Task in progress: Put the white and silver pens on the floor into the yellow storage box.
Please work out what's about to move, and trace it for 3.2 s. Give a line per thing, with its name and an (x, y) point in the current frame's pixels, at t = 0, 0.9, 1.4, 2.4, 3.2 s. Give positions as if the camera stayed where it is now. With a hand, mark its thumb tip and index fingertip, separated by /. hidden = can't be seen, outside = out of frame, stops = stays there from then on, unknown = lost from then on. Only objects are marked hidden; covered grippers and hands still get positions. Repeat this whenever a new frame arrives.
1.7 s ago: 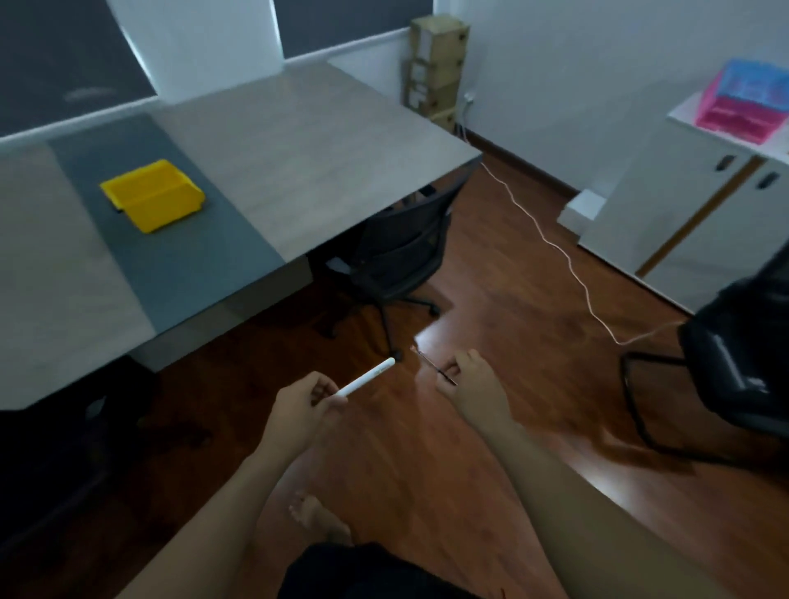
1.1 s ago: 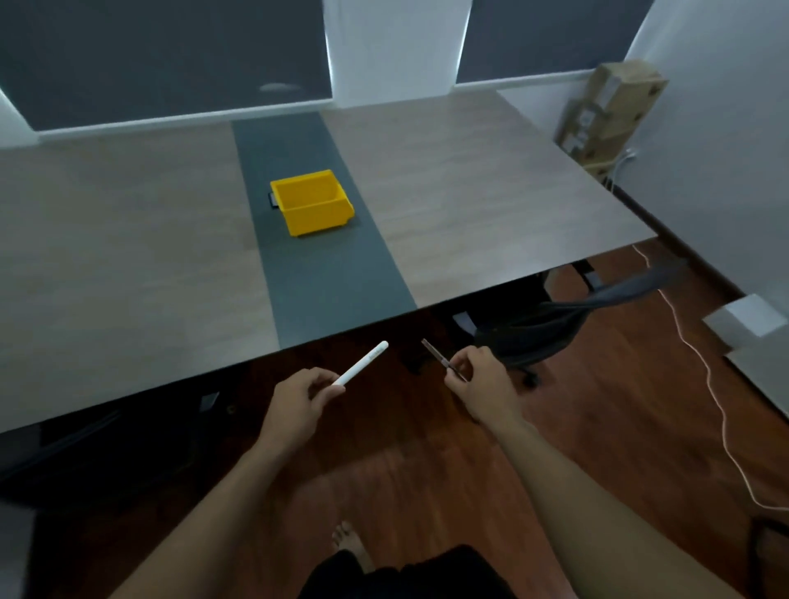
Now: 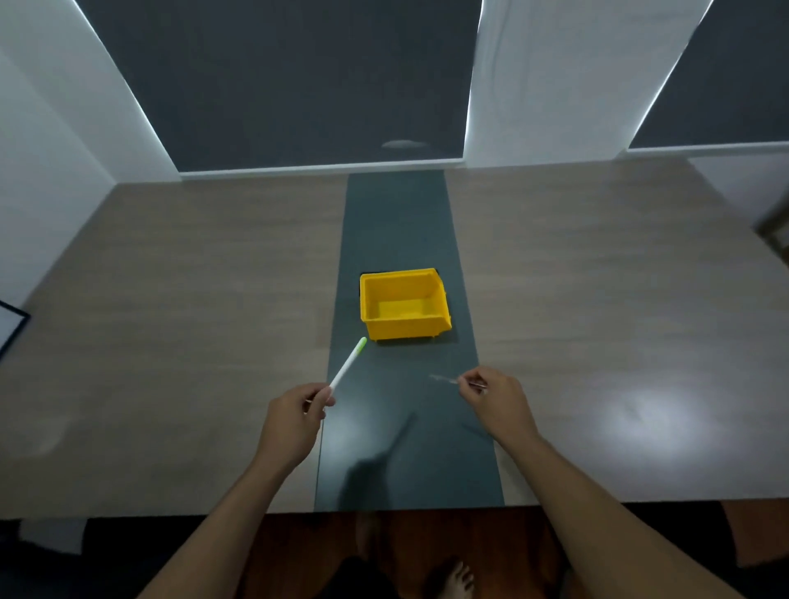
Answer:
white pen: (346, 366) (368, 286) (358, 293) (354, 315) hidden
silver pen: (456, 382) (404, 302) (399, 306) hidden hidden
left hand: (326, 391)/(333, 400) (363, 298)/(366, 298) (366, 307)/(369, 303) (453, 416)/(459, 403) outside
right hand: (461, 383)/(461, 387) (409, 298)/(409, 303) (402, 302)/(404, 302) (516, 464)/(535, 455) outside

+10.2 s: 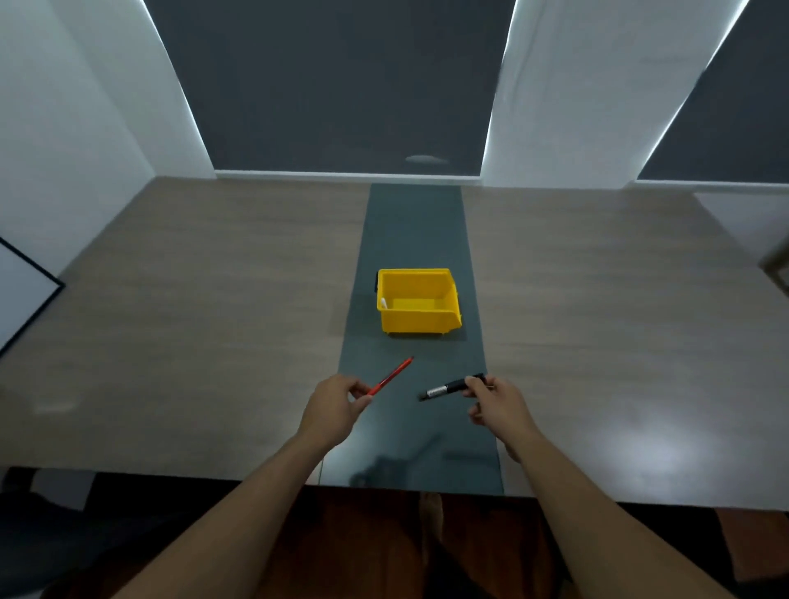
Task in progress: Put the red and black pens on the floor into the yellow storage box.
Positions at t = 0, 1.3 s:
red pen: (390, 377) (406, 291)
black marker pen: (451, 387) (441, 290)
left hand: (372, 396)/(369, 394) (394, 292)/(392, 292)
right hand: (470, 378)/(469, 388) (449, 286)/(453, 290)

